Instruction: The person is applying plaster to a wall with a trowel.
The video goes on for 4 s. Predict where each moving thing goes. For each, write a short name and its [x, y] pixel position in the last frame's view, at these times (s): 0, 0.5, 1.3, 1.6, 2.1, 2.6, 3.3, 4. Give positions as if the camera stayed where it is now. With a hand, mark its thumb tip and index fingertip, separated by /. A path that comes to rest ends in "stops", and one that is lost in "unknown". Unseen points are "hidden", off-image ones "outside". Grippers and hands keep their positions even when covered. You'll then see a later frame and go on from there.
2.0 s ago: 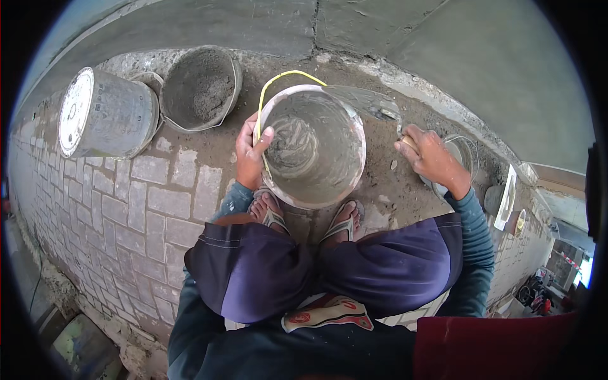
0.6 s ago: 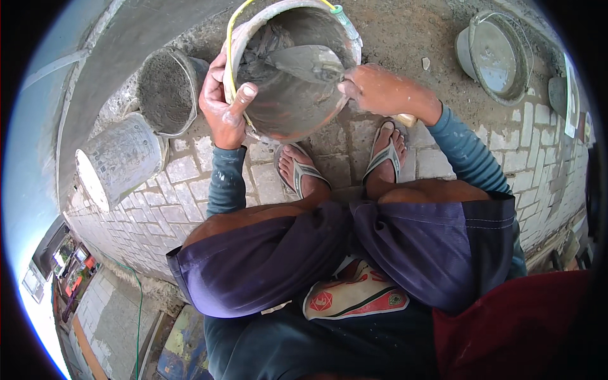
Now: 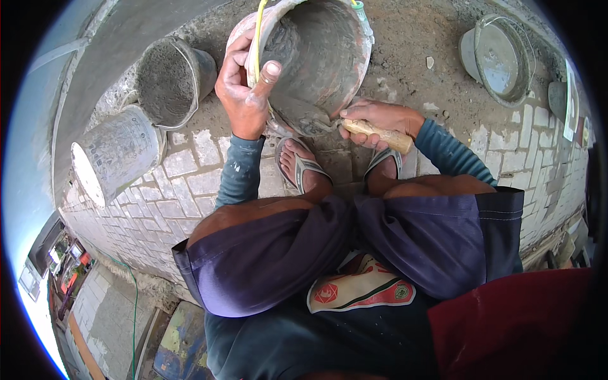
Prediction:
orange plaster bucket with yellow handle: [299, 59] [267, 49] [266, 39] [272, 46] [301, 49] [302, 56] [232, 38] [261, 47]
steel trowel with wooden handle: [328, 122] [367, 77] [345, 102] [380, 105] [357, 9] [342, 120] [481, 52] [371, 14]
left hand: [278, 60]/[260, 56] [197, 47]/[199, 52] [190, 50]/[196, 50] [202, 50]/[203, 57] [311, 31]/[290, 25] [306, 49]/[290, 46] [226, 113]/[246, 97] [218, 58]/[217, 55]
right hand: [340, 111]/[348, 134] [395, 95]/[401, 111] [385, 121]/[385, 135] [408, 103]/[411, 128] [381, 40]/[389, 35] [350, 107]/[357, 129] [531, 111]/[492, 102] [404, 59]/[409, 44]

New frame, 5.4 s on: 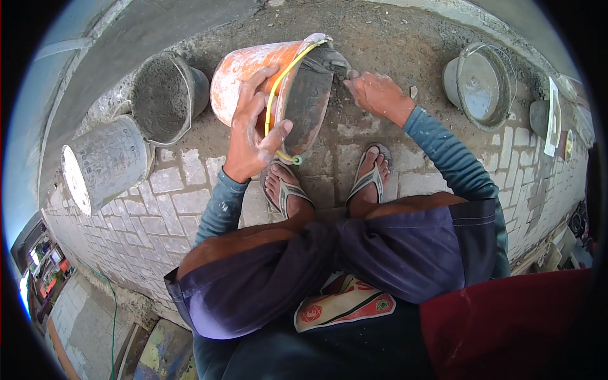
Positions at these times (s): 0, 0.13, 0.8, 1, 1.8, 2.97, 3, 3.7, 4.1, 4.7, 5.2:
orange plaster bucket with yellow handle: [274, 93] [279, 90] [278, 98] [288, 94] [285, 86] [267, 77] [262, 76] [269, 79] [266, 78] [263, 93] [277, 121]
steel trowel with wooden handle: [334, 63] [333, 83] [311, 100] [331, 85] [325, 56] [334, 99] [332, 102] [326, 101] [407, 111] [341, 91] outside
left hand: [292, 120]/[282, 106] [290, 112]/[283, 107] [294, 144]/[262, 115] [297, 140]/[259, 96] [265, 66]/[246, 80] [206, 67]/[198, 57] [204, 68]/[196, 61] [213, 64]/[206, 56] [213, 59]/[208, 56] [206, 91]/[203, 81] [219, 135]/[219, 122]
right hand: [350, 83]/[358, 78] [344, 100]/[352, 97] [323, 118]/[334, 129] [341, 99]/[351, 99] [336, 89]/[344, 91] [349, 136]/[352, 121] [351, 139]/[354, 125] [360, 113]/[354, 130] [431, 150]/[429, 143] [372, 119]/[369, 98] outside

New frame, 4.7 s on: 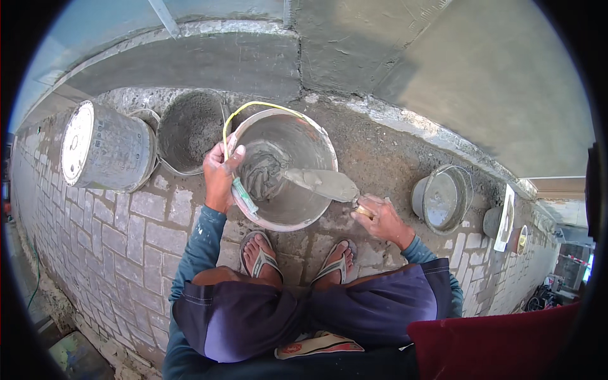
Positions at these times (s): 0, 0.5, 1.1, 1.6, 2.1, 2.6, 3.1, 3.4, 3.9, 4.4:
orange plaster bucket with yellow handle: [281, 169] [279, 197] stops
steel trowel with wooden handle: [337, 188] [358, 86] [371, 68] [361, 73] [361, 109] [397, 71] [380, 93] [379, 104] [396, 71] [361, 45]
left hand: [240, 146]/[239, 136] [228, 188]/[229, 177] [229, 190]/[230, 182] stops
right hand: [355, 215]/[356, 199] [377, 108]/[387, 114] [379, 104]/[387, 99] [368, 105]/[374, 101] [374, 131]/[379, 124] [401, 106]/[408, 98] [392, 118]/[399, 110] [394, 124]/[400, 116] [407, 104]/[414, 95] [377, 81]/[382, 81]

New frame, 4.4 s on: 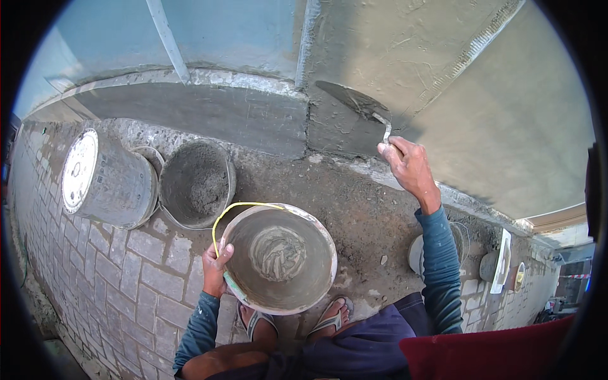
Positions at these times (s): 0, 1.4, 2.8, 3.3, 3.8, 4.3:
orange plaster bucket with yellow handle: [278, 257] [280, 255] [278, 254] [291, 233] [318, 224] [314, 226]
steel trowel with wooden handle: [367, 107] [382, 87] [462, 74] outside [470, 14] [382, 82]
left hand: [230, 244]/[231, 237] [233, 240]/[233, 236] [230, 255]/[230, 240] [252, 240]/[247, 204] [299, 241]/[291, 202] [318, 240]/[304, 218]
right hand: [381, 146]/[386, 144] [385, 132]/[392, 129] [459, 128]/[461, 133] [516, 37]/[512, 54] [501, 60]/[507, 72] [413, 102]/[427, 105]

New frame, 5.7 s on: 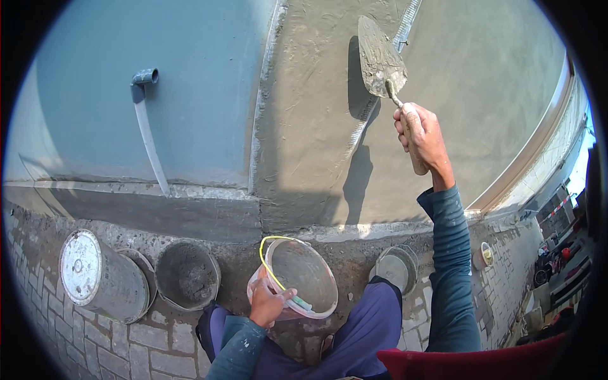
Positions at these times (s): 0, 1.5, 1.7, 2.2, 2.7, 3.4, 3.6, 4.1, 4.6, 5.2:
steel trowel with wooden handle: [388, 78] [413, 118] [397, 138] [384, 136] [326, 170] [327, 192] [316, 198] [378, 64] [316, 203] [314, 186]
left hand: [292, 291]/[280, 269] [288, 293]/[279, 271] [287, 292]/[278, 270] [289, 295]/[280, 270] [297, 292]/[286, 268] [295, 291]/[282, 284] [296, 291]/[285, 275] [300, 292]/[289, 279] [290, 297]/[280, 270] [299, 295]/[282, 287]
right hand: [405, 103]/[398, 119] [437, 125]/[431, 145] [423, 143]/[422, 163] [409, 154]/[408, 169] [350, 180]/[360, 181] [348, 203]/[355, 200] [331, 210]/[340, 205] [400, 82]/[401, 103] [332, 217]/[339, 212] [335, 207]/[343, 204]

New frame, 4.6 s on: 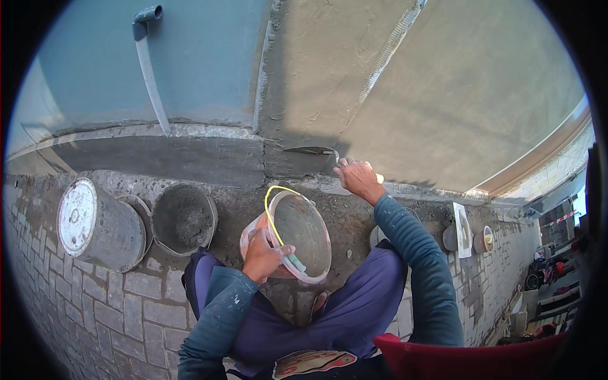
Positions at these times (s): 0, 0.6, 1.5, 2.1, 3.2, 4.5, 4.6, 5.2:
orange plaster bucket with yellow handle: [288, 237] [284, 239] [278, 245] [281, 248] [283, 258] [285, 257] stops
steel trowel with wooden handle: [321, 152] [321, 132] [302, 170] [310, 155] [324, 151] [306, 169] [309, 164] [303, 178]
left hand: [285, 248]/[277, 218] [293, 247]/[277, 237] [281, 259]/[265, 241] [277, 266]/[258, 253] [272, 280]/[258, 267] [277, 281]/[260, 268] [278, 281]/[260, 269] [285, 279]/[266, 268]
right hand: [337, 168]/[345, 164] [341, 157]/[349, 154] [318, 183]/[325, 184] [323, 179]/[329, 173] [337, 174]/[340, 167] [322, 179]/[328, 173] [327, 175]/[331, 169] [315, 190]/[319, 184]

